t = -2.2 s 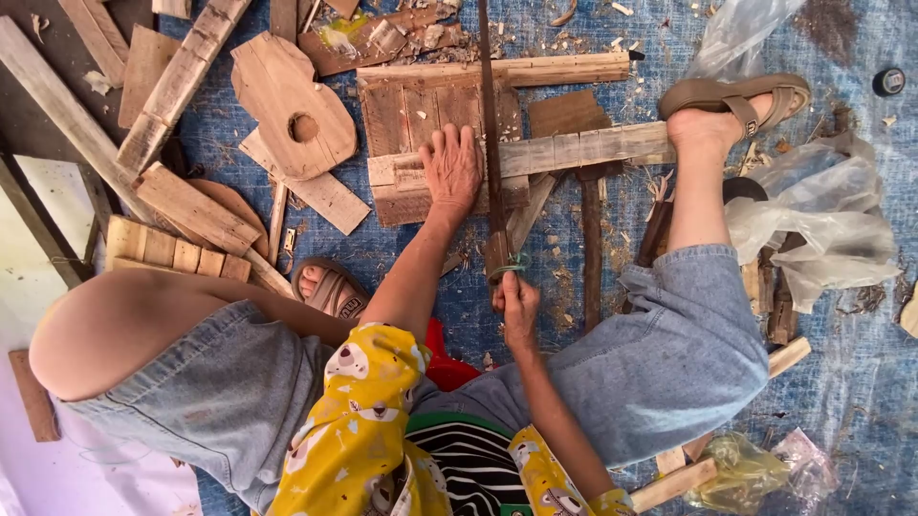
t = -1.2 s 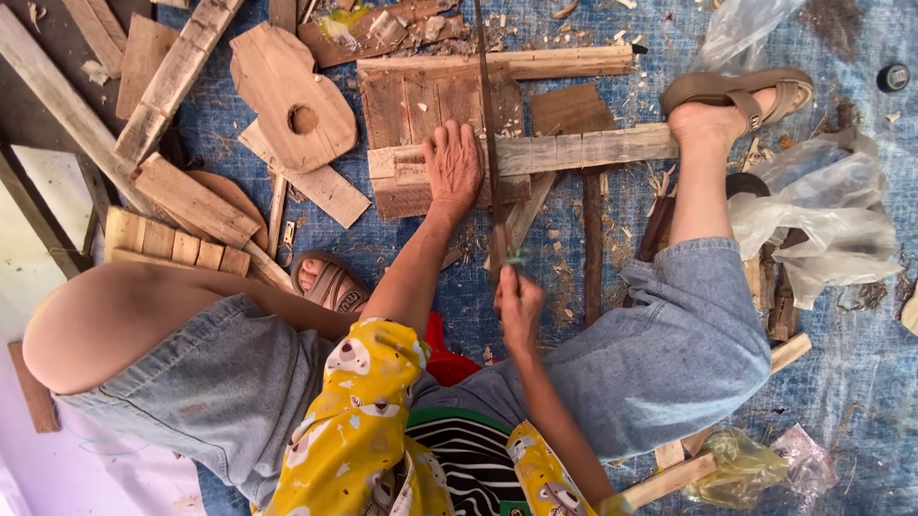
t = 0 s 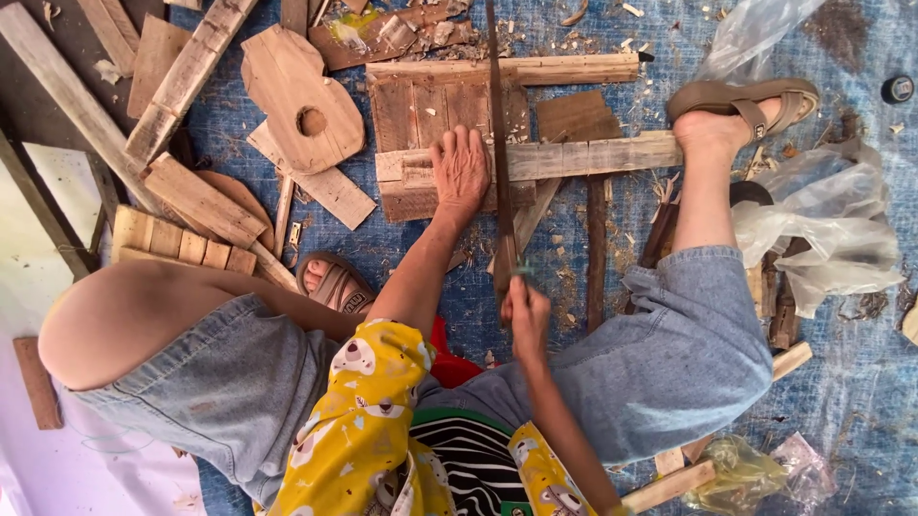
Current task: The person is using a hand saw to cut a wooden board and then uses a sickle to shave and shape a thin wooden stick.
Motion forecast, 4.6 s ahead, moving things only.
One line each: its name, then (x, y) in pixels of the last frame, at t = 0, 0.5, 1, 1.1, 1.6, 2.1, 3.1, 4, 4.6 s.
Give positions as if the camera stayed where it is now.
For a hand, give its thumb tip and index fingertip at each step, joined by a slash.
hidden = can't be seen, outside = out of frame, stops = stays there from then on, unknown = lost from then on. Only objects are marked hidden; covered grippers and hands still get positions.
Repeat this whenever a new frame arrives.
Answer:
hand saw: (502, 169) (507, 156) (503, 153) (502, 143) (505, 160) (509, 160) (514, 144) (548, 149) (544, 146)
long thin wooden slat with cross marks: (542, 161) (541, 160) (538, 158) (541, 157) (539, 155) (539, 156) (543, 152) (555, 135) (529, 153)
left hand: (483, 148)/(475, 147) (483, 147)/(476, 146) (484, 147)/(475, 145) (485, 147)/(475, 146) (482, 145)/(474, 144) (482, 147)/(476, 144) (500, 166)/(486, 140) (477, 154)/(482, 146) (484, 155)/(473, 135)
right hand: (515, 280)/(505, 311) (514, 257)/(503, 288) (516, 252)/(506, 285) (516, 245)/(505, 278) (519, 271)/(508, 305) (529, 254)/(515, 285) (531, 247)/(518, 276) (548, 260)/(530, 287) (546, 258)/(529, 285)

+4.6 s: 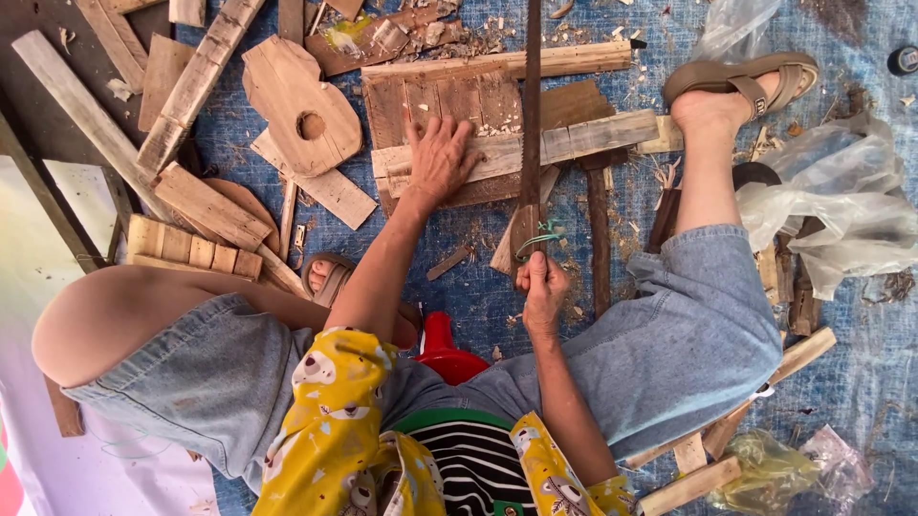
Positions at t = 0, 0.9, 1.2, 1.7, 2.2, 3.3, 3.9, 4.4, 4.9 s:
hand saw: (531, 140) (487, 153) (486, 141) (488, 137) (488, 156) (490, 134) (493, 129) (493, 153) (495, 150)
left hand: (478, 155)/(466, 136) (464, 151)/(456, 150) (465, 153)/(458, 150) (462, 153)/(456, 149) (462, 152)/(456, 146) (464, 151)/(458, 147) (466, 141)/(455, 142) (465, 145)/(457, 143) (467, 149)/(461, 146)
right hand: (539, 251)/(523, 279) (514, 265)/(505, 295) (508, 241)/(498, 273) (513, 236)/(503, 266) (514, 270)/(506, 302) (511, 232)/(502, 267) (516, 225)/(507, 256) (517, 261)/(508, 292) (519, 257)/(509, 287)

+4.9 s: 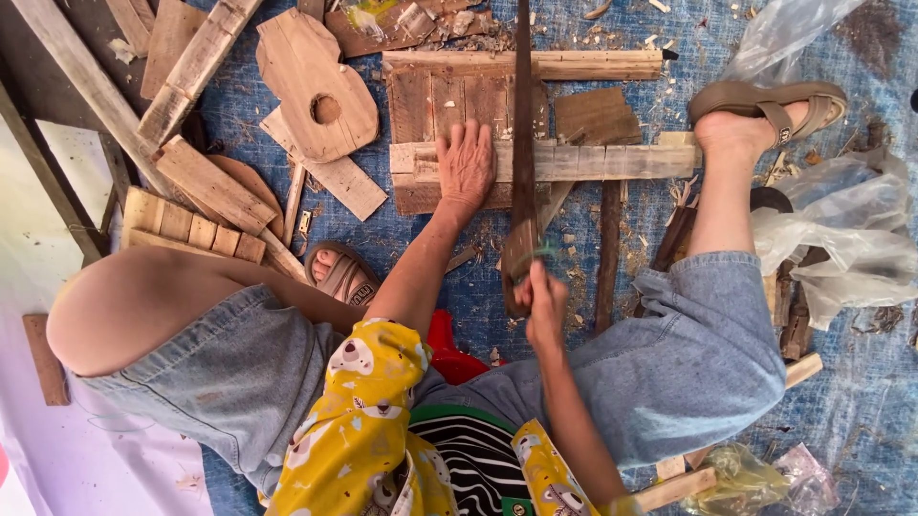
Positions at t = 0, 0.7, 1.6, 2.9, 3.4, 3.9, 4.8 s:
hand saw: (522, 151) (582, 157) (605, 156) (493, 145) (488, 123) (491, 117) (498, 163)
long thin wooden slat with cross marks: (556, 162) (560, 166) (559, 142) (545, 147) stops
left hand: (489, 145)/(483, 142) (521, 178)/(500, 144) (501, 161)/(490, 151) (485, 147)/(474, 140) stops
right hand: (538, 263)/(525, 293) (576, 271)/(554, 294) (588, 275)/(564, 298) (507, 267)/(508, 294) (503, 239)/(502, 266) (502, 236)/(494, 268) (508, 290)/(504, 323)

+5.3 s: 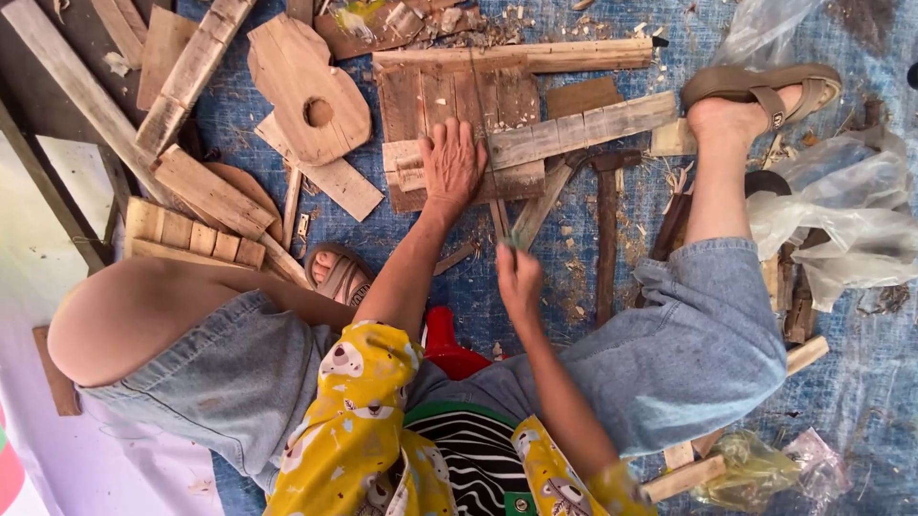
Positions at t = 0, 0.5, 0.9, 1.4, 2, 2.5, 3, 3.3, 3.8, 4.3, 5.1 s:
hand saw: (485, 136) (488, 125) (490, 117) (495, 151) (494, 119) (495, 134) (499, 165) (591, 164) (610, 154) (598, 153) (626, 154)
long thin wooden slat with cross marks: (536, 140) (542, 141) (540, 142) (537, 137) (541, 140) (541, 143) (538, 141) (546, 142) (555, 129) (547, 121) (526, 93)
left hand: (483, 145)/(466, 139) (484, 143)/(470, 136) (481, 141)/(468, 137) (478, 136)/(467, 131) (480, 141)/(472, 136) (480, 142)/(471, 137) (477, 139)/(468, 133) (510, 154)/(484, 133) (498, 133)/(485, 139) (488, 139)/(481, 132) (485, 127)/(492, 138)
right hand: (507, 241)/(501, 275) (504, 230)/(500, 262) (506, 231)/(499, 265) (511, 270)/(503, 307) (511, 217)/(503, 250) (512, 246)/(504, 285) (522, 289)/(513, 320) (579, 290)/(555, 313) (592, 279)/(567, 303) (587, 279)/(563, 301) (599, 284)/(572, 304)

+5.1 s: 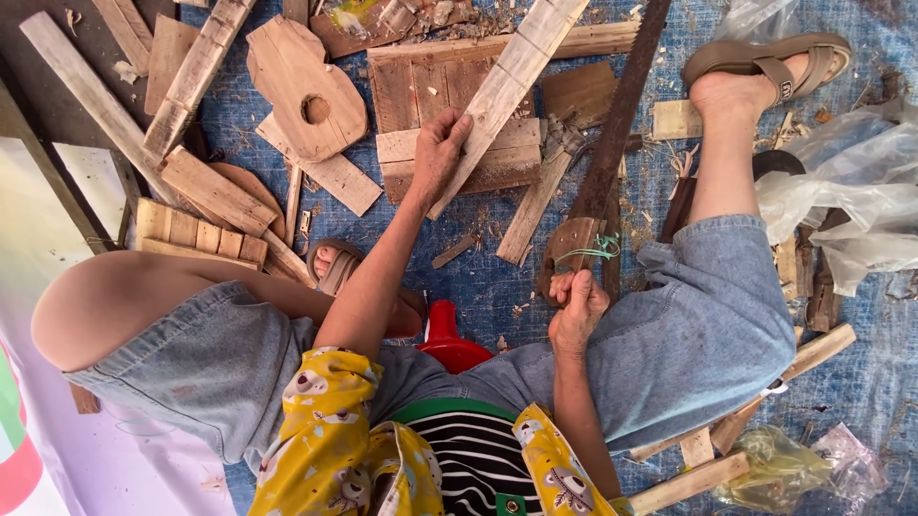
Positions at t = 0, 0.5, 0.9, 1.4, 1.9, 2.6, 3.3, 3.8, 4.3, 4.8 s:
hand saw: (611, 140) (542, 151) (494, 144) (493, 146) (496, 150) (492, 149) (491, 135) (493, 134) (493, 137) (491, 119)
long thin wooden slat with cross marks: (508, 83) (533, 149) (532, 146) (531, 143) (531, 146) (528, 147) (528, 149) (527, 151) (528, 144) (528, 142)
left hand: (469, 117)/(477, 128) (483, 140)/(472, 126) (473, 134)/(461, 131) (472, 134)/(460, 131) (475, 136)/(462, 134) (484, 144)/(463, 133) (476, 138)/(463, 133) (470, 131)/(467, 132) stops
right hand: (588, 271)/(562, 293) (552, 268)/(533, 293) (518, 258)/(505, 285) (518, 259)/(505, 286) (519, 263)/(505, 291) (509, 270)/(500, 291) (511, 244)/(496, 270) (517, 243)/(499, 269) (517, 252)/(500, 281) (516, 217)/(500, 247)

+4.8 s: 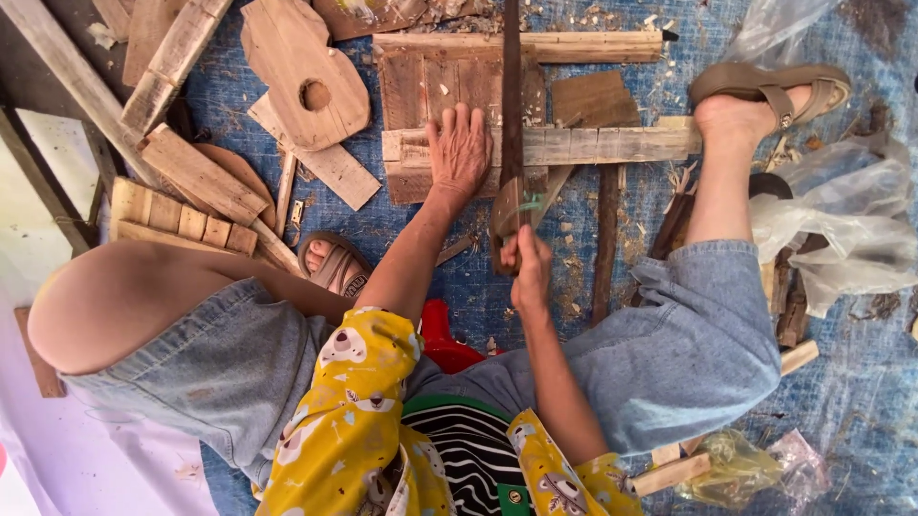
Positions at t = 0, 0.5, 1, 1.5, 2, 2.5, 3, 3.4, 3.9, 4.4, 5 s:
hand saw: (511, 122) (511, 123) (511, 148) (512, 124) (515, 117) (510, 142) (512, 139) (515, 144) (516, 116) (512, 137) (513, 146)
right hand: (530, 226)/(510, 255) (525, 231)/(506, 260) (524, 264)/(507, 293) (529, 226)/(511, 254) (529, 221)/(512, 254) (529, 257)/(512, 288) (537, 251)/(518, 281) (545, 255)/(527, 285) (540, 215)/(522, 246) (530, 248)/(510, 275) (535, 257)/(516, 293)

